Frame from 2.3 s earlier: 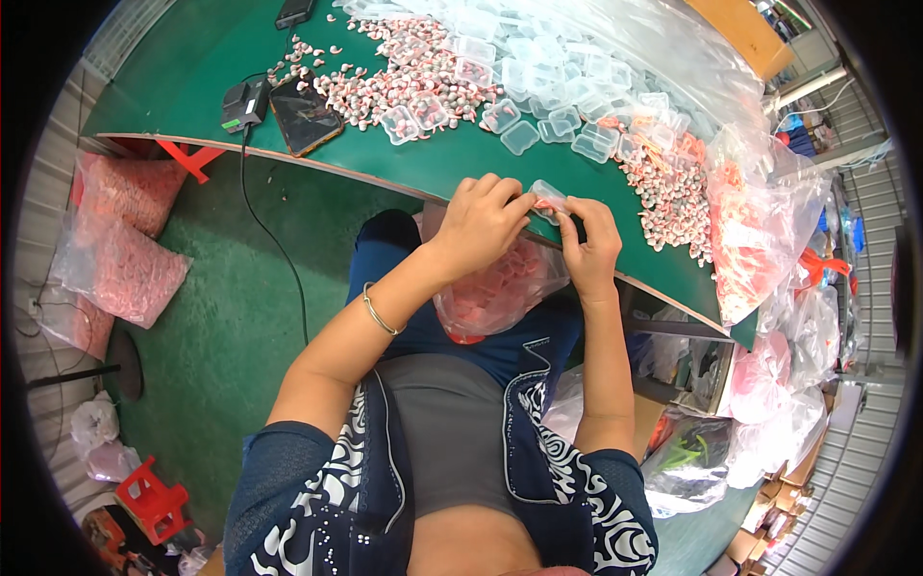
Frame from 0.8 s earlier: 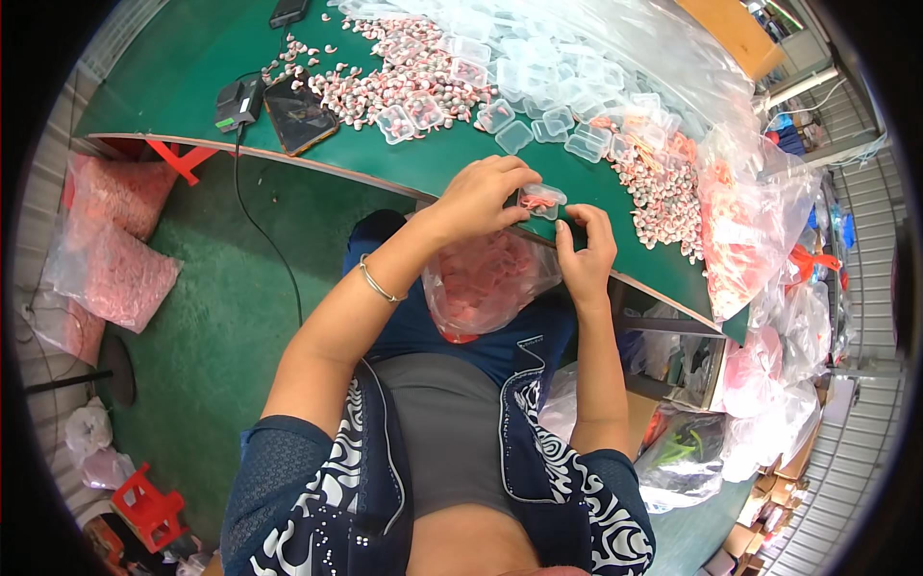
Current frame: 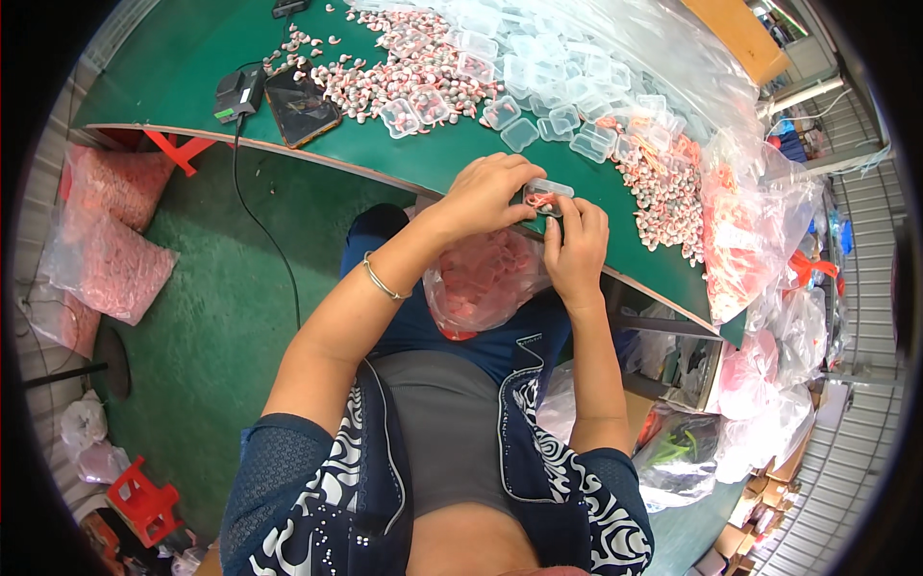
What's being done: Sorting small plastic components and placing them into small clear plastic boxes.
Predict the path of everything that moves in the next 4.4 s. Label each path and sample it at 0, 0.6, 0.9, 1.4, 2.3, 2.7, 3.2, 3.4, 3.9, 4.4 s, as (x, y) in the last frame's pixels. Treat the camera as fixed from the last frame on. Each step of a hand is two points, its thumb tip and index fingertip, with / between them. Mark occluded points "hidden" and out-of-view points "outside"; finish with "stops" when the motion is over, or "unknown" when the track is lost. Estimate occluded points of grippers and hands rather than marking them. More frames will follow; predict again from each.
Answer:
small clear plastic box: (545, 197) (547, 195) (546, 193) (547, 196) (548, 197) (541, 205) (506, 275) hidden hidden hidden
small clear plastic box: (511, 124) (511, 124) (511, 124) (511, 124) (511, 124) (511, 124) (508, 123) (516, 123) (561, 179) (551, 183)
left hand: (531, 213)/(539, 175) (531, 214)/(539, 174) (532, 214)/(539, 173) (530, 214)/(546, 173) (536, 207)/(540, 184) (532, 210)/(529, 196) (502, 280)/(504, 266) (491, 283)/(493, 275) (476, 133)/(479, 123) (480, 137)/(476, 132)
right hand: (550, 221)/(557, 196) (551, 220)/(554, 194) (552, 220)/(553, 195) (550, 221)/(556, 196) (551, 210)/(559, 186) (541, 213)/(546, 196) (509, 145)/(525, 121) (520, 145)/(531, 131) (565, 186)/(582, 171) (620, 171)/(623, 166)

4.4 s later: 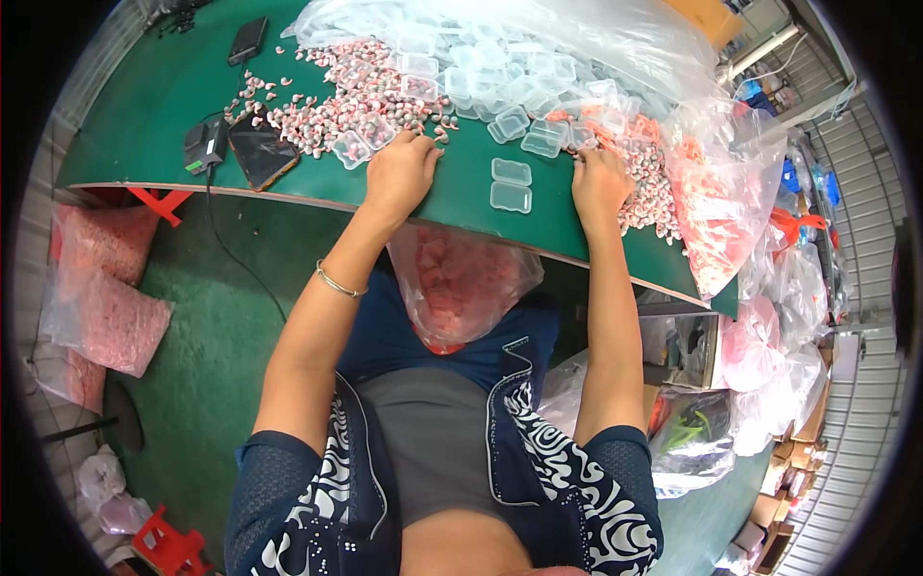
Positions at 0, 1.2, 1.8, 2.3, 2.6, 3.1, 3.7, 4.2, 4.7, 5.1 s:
small clear plastic box: (511, 186) (514, 185) (516, 192) (514, 195) (517, 199) (520, 200) stops
pink plastic clip: hidden hidden (548, 131) (511, 200) (514, 204) (518, 207) stops
left hand: (434, 153)/(430, 149) (506, 196)/(503, 176) (507, 210)/(505, 184) (506, 225)/(506, 192) (507, 224)/(506, 192) (506, 226)/(507, 195) (503, 228)/(504, 195) (508, 226)/(512, 187) (507, 229)/(504, 198) (508, 229)/(502, 209)
right hand: (580, 162)/(583, 157) (555, 148)/(557, 143) (553, 131)/(554, 128) (517, 204)/(518, 196) (530, 211)/(530, 202) (534, 192)/(534, 174) (538, 201)/(545, 188) (532, 224)/(540, 196) (545, 199)/(543, 180) (544, 201)/(543, 181)

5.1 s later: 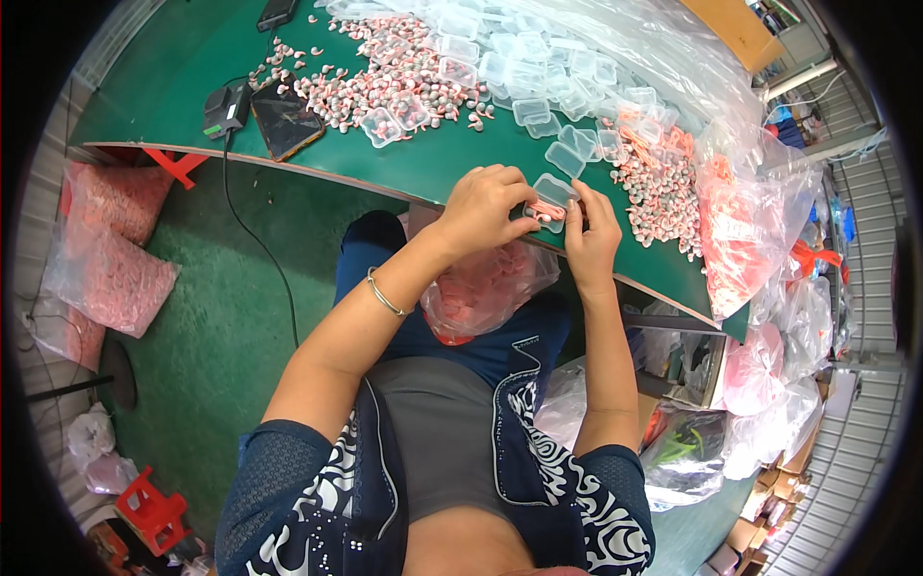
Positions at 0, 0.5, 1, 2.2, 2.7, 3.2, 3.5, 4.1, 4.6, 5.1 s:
small clear plastic box: (551, 203) (547, 207) (547, 210) (538, 217) (538, 206) (540, 205) (540, 207) (541, 208) (539, 212) (532, 287)
left hand: (534, 226)/(529, 205) (533, 225)/(529, 204) (539, 215)/(538, 194) (533, 222)/(525, 206) (536, 216)/(531, 194) (534, 220)/(530, 191) (535, 221)/(530, 192) (536, 218)/(529, 194) (531, 212)/(527, 200) (523, 285)/(520, 268)
right hand: (573, 202)/(575, 182) (569, 210)/(571, 192) (553, 225)/(563, 203) (536, 225)/(543, 206) (532, 218)/(546, 192) (541, 224)/(553, 206) (545, 223)/(554, 209) (546, 224)/(559, 208) (533, 222)/(544, 205) (562, 168)/(582, 136)

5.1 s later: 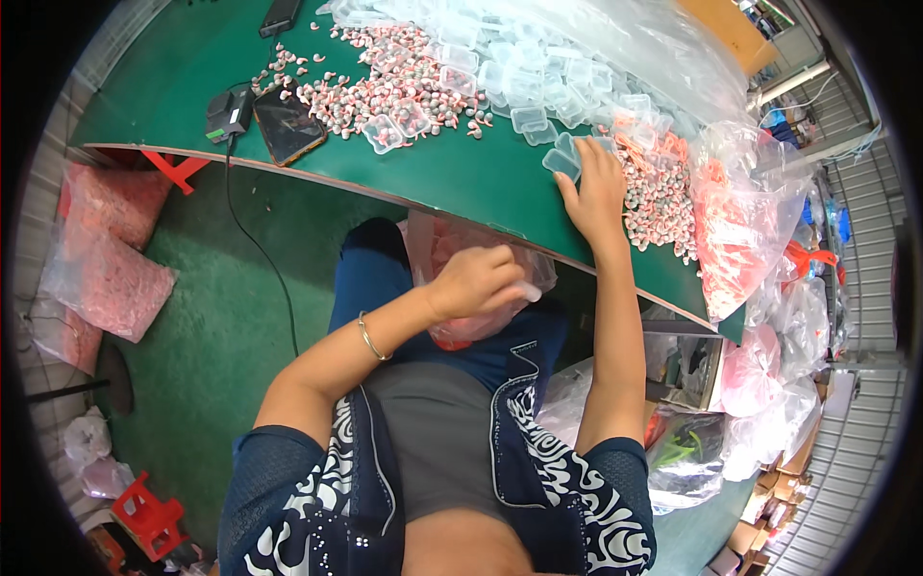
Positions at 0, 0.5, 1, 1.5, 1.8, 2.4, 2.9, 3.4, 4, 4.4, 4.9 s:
small clear plastic box: (567, 158) (557, 176) (538, 204) (538, 203) (540, 203) (540, 205) (542, 205) (538, 203) (542, 209) (543, 214) (533, 215)
pink plastic clip: hidden hidden hidden hidden hidden (634, 161) (627, 172) (533, 210) (539, 215) hidden hidden
left hand: (519, 289)/(516, 272) (503, 272)/(508, 262) (478, 138)/(476, 132) (480, 162)/(479, 156) (528, 208)/(525, 201) (527, 222)/(533, 189) (523, 227)/(533, 193) (522, 230)/(531, 193) (527, 228)/(537, 184) (532, 223)/(533, 197) (528, 226)/(520, 210)
right hand: (555, 173)/(574, 142) (552, 180)/(564, 147) (557, 213)/(564, 200) (601, 183)/(602, 178) (548, 220)/(555, 216) (630, 169)/(634, 163) (625, 182)/(628, 173) (550, 221)/(549, 209) (562, 207)/(567, 191) (547, 232)/(555, 208) (545, 210)/(543, 200)

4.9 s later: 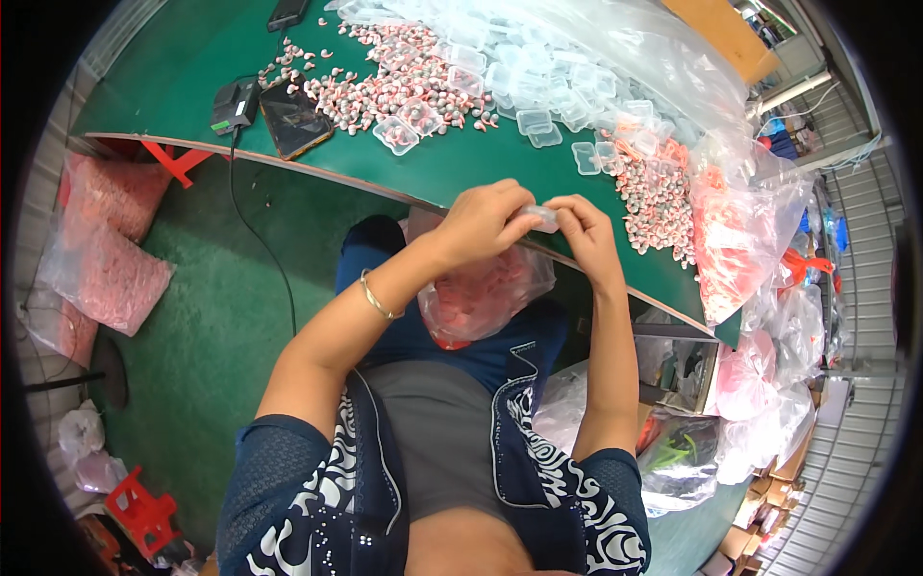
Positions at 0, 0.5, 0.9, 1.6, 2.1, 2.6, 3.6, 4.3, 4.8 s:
small clear plastic box: (539, 217) (506, 285) hidden hidden hidden hidden hidden hidden hidden
small clear plastic box: (539, 128) (532, 123) (560, 139) (554, 200) stops
pink plastic clip: hidden hidden hidden hidden hidden hidden (623, 148) (566, 208) (548, 212)
left hand: (534, 227)/(527, 212) (501, 291)/(502, 278) (483, 152)/(487, 137) (486, 137)/(481, 129) (508, 166)/(505, 162) (527, 187)/(529, 181) (536, 224)/(547, 193) stops
right hand: (551, 213)/(550, 202) (525, 139)/(539, 106) (561, 143)/(569, 129) (605, 183)/(608, 180) (616, 176)/(618, 170) (602, 200)/(603, 193) (630, 154)/(631, 148) (571, 216)/(577, 212) (561, 219)/(562, 213)

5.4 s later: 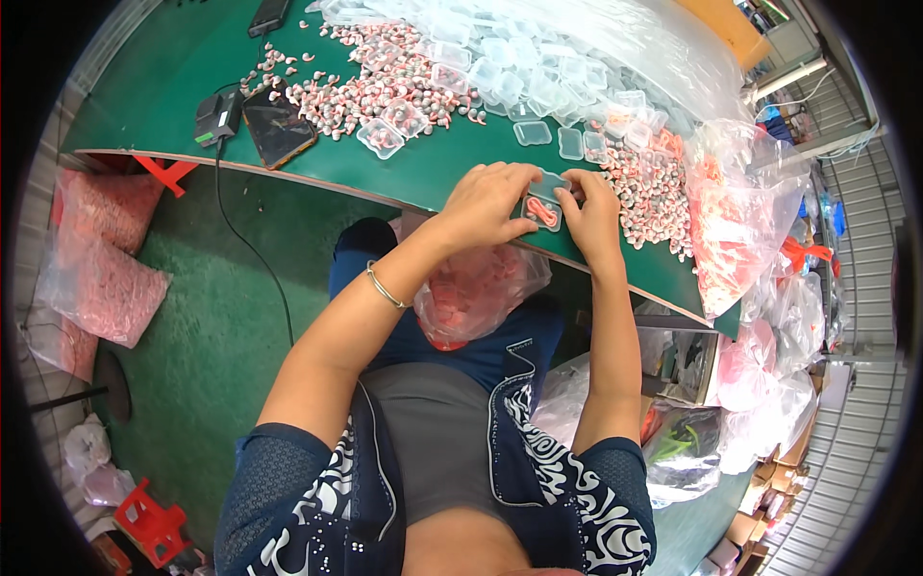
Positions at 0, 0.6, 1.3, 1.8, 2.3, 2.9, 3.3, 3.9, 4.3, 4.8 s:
small clear plastic box: (545, 202) (544, 211) (535, 278) hidden hidden hidden hidden hidden hidden hidden
small clear plastic box: (583, 144) (583, 144) (577, 141) (546, 183) (542, 186) (541, 186) (541, 183) (546, 188) stops
pink plastic clip: hidden hidden hidden hidden hidden hidden hidden (619, 120) (612, 127) (546, 196)
left hand: (531, 227)/(540, 182) (535, 219)/(537, 196) (526, 284)/(517, 268) (512, 229)/(517, 217) (488, 133)/(486, 131) (514, 176)/(514, 170) (531, 196)/(528, 187) (534, 212)/(534, 184) (533, 214)/(534, 186) (530, 220)/(531, 189)
right hand: (560, 192)/(566, 180) (550, 228)/(557, 207) (562, 160)/(574, 154) (549, 214)/(556, 207) (562, 195)/(566, 185) (578, 169)/(576, 162) (549, 202)/(553, 197) (622, 132)/(626, 114) (611, 131)/(619, 121) (552, 202)/(559, 195)

